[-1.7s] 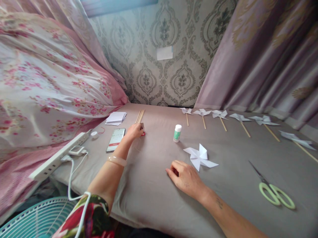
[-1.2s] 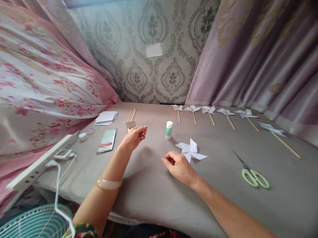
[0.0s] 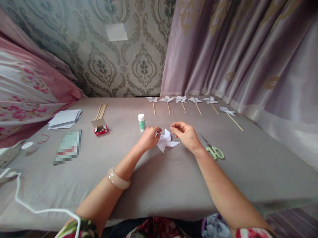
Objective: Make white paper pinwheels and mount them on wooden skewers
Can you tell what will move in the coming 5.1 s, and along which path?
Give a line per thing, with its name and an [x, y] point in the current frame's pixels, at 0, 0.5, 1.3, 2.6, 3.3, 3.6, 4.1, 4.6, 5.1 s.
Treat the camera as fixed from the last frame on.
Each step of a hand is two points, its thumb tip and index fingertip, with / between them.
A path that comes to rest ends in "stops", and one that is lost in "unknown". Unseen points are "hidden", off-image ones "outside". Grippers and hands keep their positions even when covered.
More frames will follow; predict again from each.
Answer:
white paper pinwheel: [165, 140] [166, 139] [161, 137] [157, 138] [159, 138] [160, 138] [160, 139] [159, 139] [152, 132]
small metal thumbtack: hidden hidden hidden [164, 136] [165, 136] [165, 136] [164, 137] [162, 137] [183, 139]
left hand: [158, 135]/[162, 133] [161, 137]/[162, 134] [157, 137]/[154, 137] [159, 137]/[158, 136] [162, 139]/[161, 138] [162, 140]/[161, 138] [162, 140]/[161, 139] [160, 140]/[160, 140] [151, 133]/[150, 133]
right hand: [171, 128]/[170, 127] [173, 136]/[170, 137] [178, 135]/[174, 132] [164, 138]/[163, 139] [167, 137]/[164, 137] [167, 137]/[163, 138] [166, 138]/[163, 139] [164, 139]/[160, 140] [209, 126]/[208, 126]

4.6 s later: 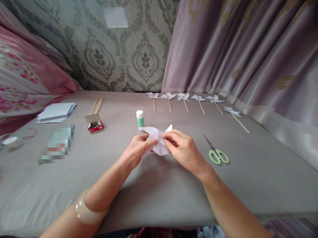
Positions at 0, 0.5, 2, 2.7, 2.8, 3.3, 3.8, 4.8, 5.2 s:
white paper pinwheel: [159, 141] [149, 131] [152, 132] [152, 134] [152, 134] [152, 132] [155, 133] [157, 133] [158, 135]
small metal thumbtack: [162, 138] [184, 139] hidden hidden [172, 144] [155, 142] [156, 138] [158, 136] [159, 137]
left hand: [160, 141]/[160, 140] [150, 133]/[149, 132] [151, 134]/[152, 134] [151, 134]/[152, 135] [151, 134]/[152, 135] [151, 134]/[152, 135] [155, 136]/[155, 138] [158, 137]/[159, 136] [160, 138]/[159, 134]
right hand: [164, 140]/[159, 141] [215, 128]/[214, 127] [175, 146]/[174, 144] [174, 146]/[171, 145] [173, 146]/[172, 145] [157, 141]/[157, 142] [159, 138]/[157, 139] [162, 137]/[159, 138] [161, 138]/[160, 139]

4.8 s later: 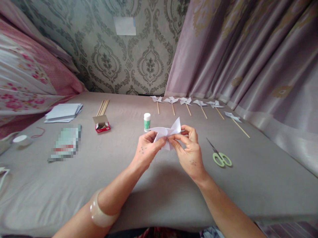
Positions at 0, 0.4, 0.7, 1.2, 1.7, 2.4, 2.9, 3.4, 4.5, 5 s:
white paper pinwheel: [166, 135] [167, 136] [167, 136] [168, 137] [170, 137] [171, 139] [170, 141] [170, 142] [169, 141] [171, 138]
right hand: [171, 139]/[168, 140] [170, 139]/[169, 140] [171, 139]/[170, 140] [171, 140]/[171, 139] [172, 139]/[179, 127] [171, 141]/[171, 137] [171, 142]/[171, 138] [171, 142]/[170, 138] [169, 141]/[170, 139] [172, 139]/[172, 137]

